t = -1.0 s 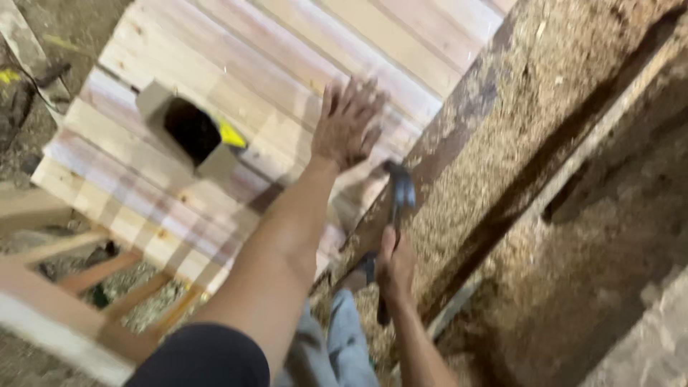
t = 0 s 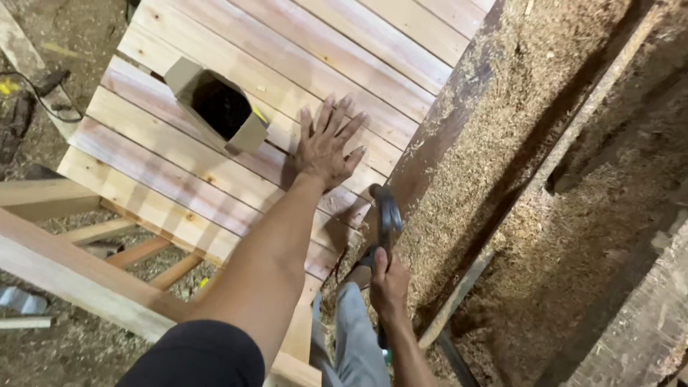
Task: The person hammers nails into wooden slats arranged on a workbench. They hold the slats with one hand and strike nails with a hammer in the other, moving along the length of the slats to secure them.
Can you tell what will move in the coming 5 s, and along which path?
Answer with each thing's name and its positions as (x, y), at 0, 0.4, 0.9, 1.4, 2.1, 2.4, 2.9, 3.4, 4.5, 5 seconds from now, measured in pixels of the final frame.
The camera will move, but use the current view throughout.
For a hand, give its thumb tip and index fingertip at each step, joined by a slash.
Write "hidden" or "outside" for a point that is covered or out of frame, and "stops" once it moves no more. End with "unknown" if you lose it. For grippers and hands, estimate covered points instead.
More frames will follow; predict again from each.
claw hammer: (384, 242) (387, 234) (406, 272) (364, 280) (354, 304) (351, 307) (361, 277) (430, 287) (262, 298) (17, 363)
left hand: (363, 149)/(363, 112) (352, 166)/(357, 131) (351, 171)/(352, 137) (339, 190)/(344, 154) (338, 188)/(343, 154) (336, 185)/(341, 151) (339, 185)/(343, 148) (345, 188)/(336, 141) (101, 296)/(92, 229) outside
right hand: (385, 257)/(380, 271) (385, 251)/(374, 264) (385, 282)/(374, 292) (366, 298)/(363, 310) (357, 324)/(357, 317) (353, 329)/(353, 319) (359, 281)/(357, 286) (398, 296)/(405, 300) (235, 317)/(246, 301) outside/(12, 351)

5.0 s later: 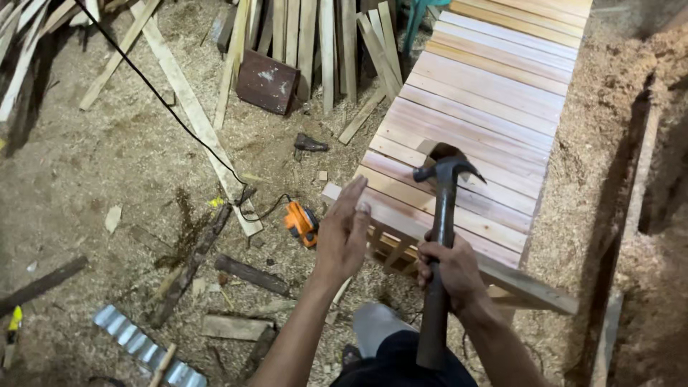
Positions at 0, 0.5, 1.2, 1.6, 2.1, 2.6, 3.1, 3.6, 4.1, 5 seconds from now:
claw hammer: (442, 236) (387, 187) (387, 172) (396, 163) (396, 117) (404, 175) (442, 146) (459, 82) (468, 85) (457, 66)
small cardboard box of nails: (439, 157) (439, 157) (439, 157) (439, 157) (439, 157) (447, 176) (457, 126) (471, 49) (479, 36) (471, 40)
left hand: (364, 208)/(363, 181) (320, 151)/(327, 136) (383, 117)/(397, 116) (412, 118)/(422, 123) (438, 98)/(447, 109) (438, 172)/(448, 162) (451, 118)/(448, 122) (466, 43)/(464, 49) (479, 26)/(478, 35) (484, 22)/(481, 44)
right hand: (422, 245)/(426, 241) (367, 191)/(375, 191) (363, 167)/(369, 174) (377, 153)/(378, 162) (388, 105)/(391, 114) (393, 156)/(393, 165) (426, 135)/(430, 144) (446, 77)/(452, 86) (461, 83)/(472, 94) (472, 38)/(472, 42)

